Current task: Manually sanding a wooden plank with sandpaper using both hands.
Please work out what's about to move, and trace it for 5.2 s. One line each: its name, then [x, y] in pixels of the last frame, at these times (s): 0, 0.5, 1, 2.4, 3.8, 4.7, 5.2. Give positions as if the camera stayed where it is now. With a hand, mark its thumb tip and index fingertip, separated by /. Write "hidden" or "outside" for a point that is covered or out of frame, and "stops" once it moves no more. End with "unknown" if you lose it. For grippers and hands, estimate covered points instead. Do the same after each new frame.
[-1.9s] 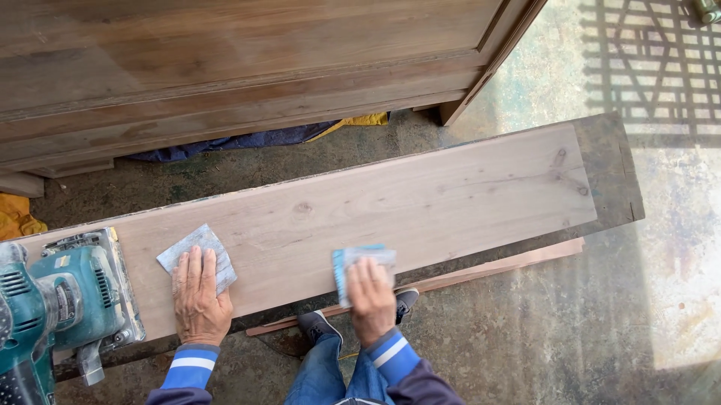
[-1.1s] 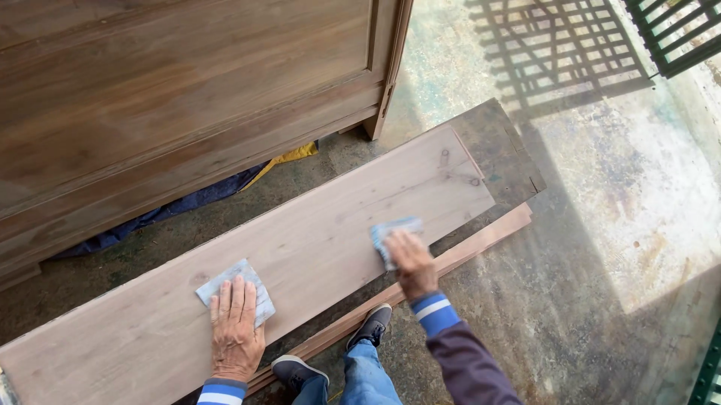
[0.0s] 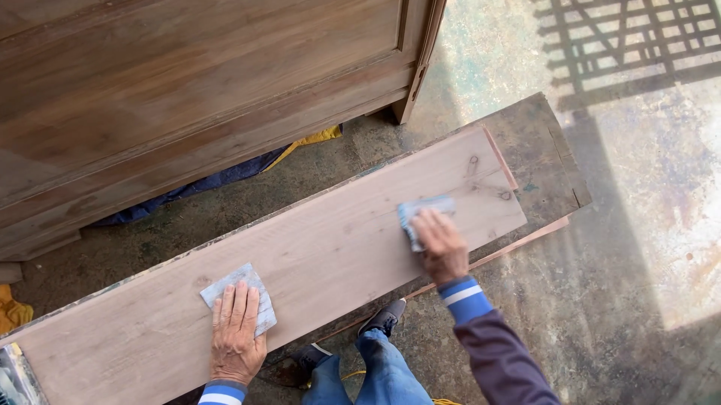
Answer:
folded blue-edged sandpaper: [426, 220] [428, 211] [423, 213] [301, 228] [332, 220] [410, 179] [293, 225]
gray sandpaper sheet: [239, 298] [242, 297] [241, 301] [137, 329] [127, 359] [131, 351] [99, 370]
left hand: [260, 321]/[255, 288] [263, 321]/[257, 286] [265, 321]/[256, 289] [186, 331]/[151, 311] [180, 354]/[140, 344] [185, 343]/[142, 333] [150, 371]/[101, 355]
right hand: [418, 231]/[415, 219] [421, 226]/[415, 210] [418, 223]/[412, 213] [303, 251]/[283, 231] [336, 234]/[317, 216] [396, 189]/[394, 186] [293, 238]/[275, 228]

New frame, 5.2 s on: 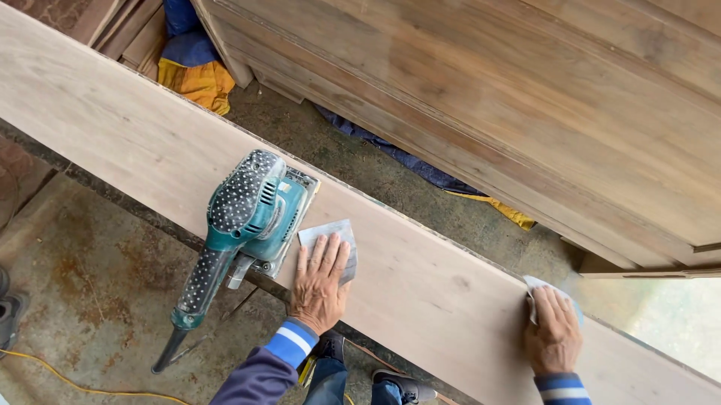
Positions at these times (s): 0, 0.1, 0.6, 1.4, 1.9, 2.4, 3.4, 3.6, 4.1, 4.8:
folded blue-edged sandpaper: [550, 298] [489, 274] [473, 263] [637, 351] [649, 389] [511, 347] [542, 340] [548, 339] [423, 296] [415, 306]
gray sandpaper sheet: [329, 247] [329, 248] [324, 246] [370, 274] [376, 280] [380, 277] [388, 282] [390, 309] [284, 303] [266, 356]
left hand: [349, 280]/[344, 242] [349, 281]/[343, 240] [342, 283]/[337, 238] [402, 303]/[388, 267] [405, 301]/[392, 271] [407, 302]/[395, 272] [419, 309]/[403, 274] [403, 339]/[396, 304] [307, 338]/[294, 297] [267, 375]/[264, 345]
right hand: [533, 303]/[531, 284] [470, 272]/[476, 252] [463, 278]/[449, 248] [615, 361]/[617, 333] outside/[632, 383] [506, 369]/[495, 344] unknown

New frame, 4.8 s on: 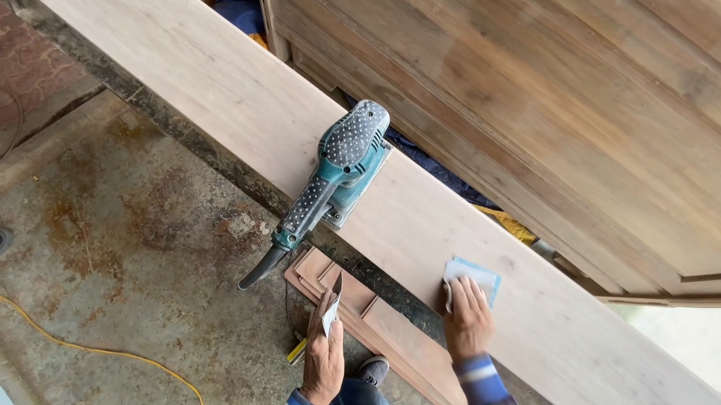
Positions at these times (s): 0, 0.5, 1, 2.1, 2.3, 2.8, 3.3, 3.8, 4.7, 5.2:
folded blue-edged sandpaper: [471, 282] [504, 293] [391, 253] [406, 229] [473, 265] [458, 246] [428, 213] [409, 205] [466, 260] [485, 281]
gray sandpaper sheet: [332, 305] [333, 320] [337, 333] [363, 260] [370, 254] [373, 256] [374, 256] [373, 258] [350, 290] [349, 292]
left hand: [335, 321]/[328, 295] [336, 336]/[338, 324] [341, 353]/[342, 337] [380, 291]/[368, 258] [396, 283]/[386, 247] [394, 290]/[389, 248] [393, 290]/[389, 249] [390, 292]/[390, 253] [351, 307]/[345, 280] [350, 308]/[346, 282]
right hand: [446, 291]/[446, 274] [481, 303]/[477, 283] [383, 275]/[379, 254] [390, 252]/[390, 229] [450, 278]/[447, 257] [443, 263]/[438, 241] [422, 238]/[413, 217] [401, 227]/[398, 205] [442, 275]/[442, 252] [457, 296]/[458, 273]

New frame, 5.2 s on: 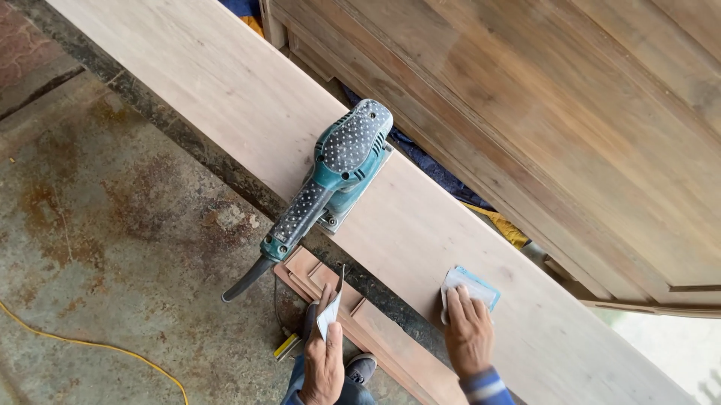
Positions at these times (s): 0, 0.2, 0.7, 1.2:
folded blue-edged sandpaper: [469, 292] [389, 233] [403, 269] [426, 286]
gray sandpaper sheet: [331, 306] [330, 310] [319, 306] [310, 309]
left hand: [332, 324]/[329, 295] [330, 327]/[325, 296] [321, 322]/[319, 294] [312, 327]/[310, 302]
right hand: [442, 307]/[442, 284] [375, 257]/[374, 233] [393, 287]/[386, 268] [400, 309]/[400, 287]

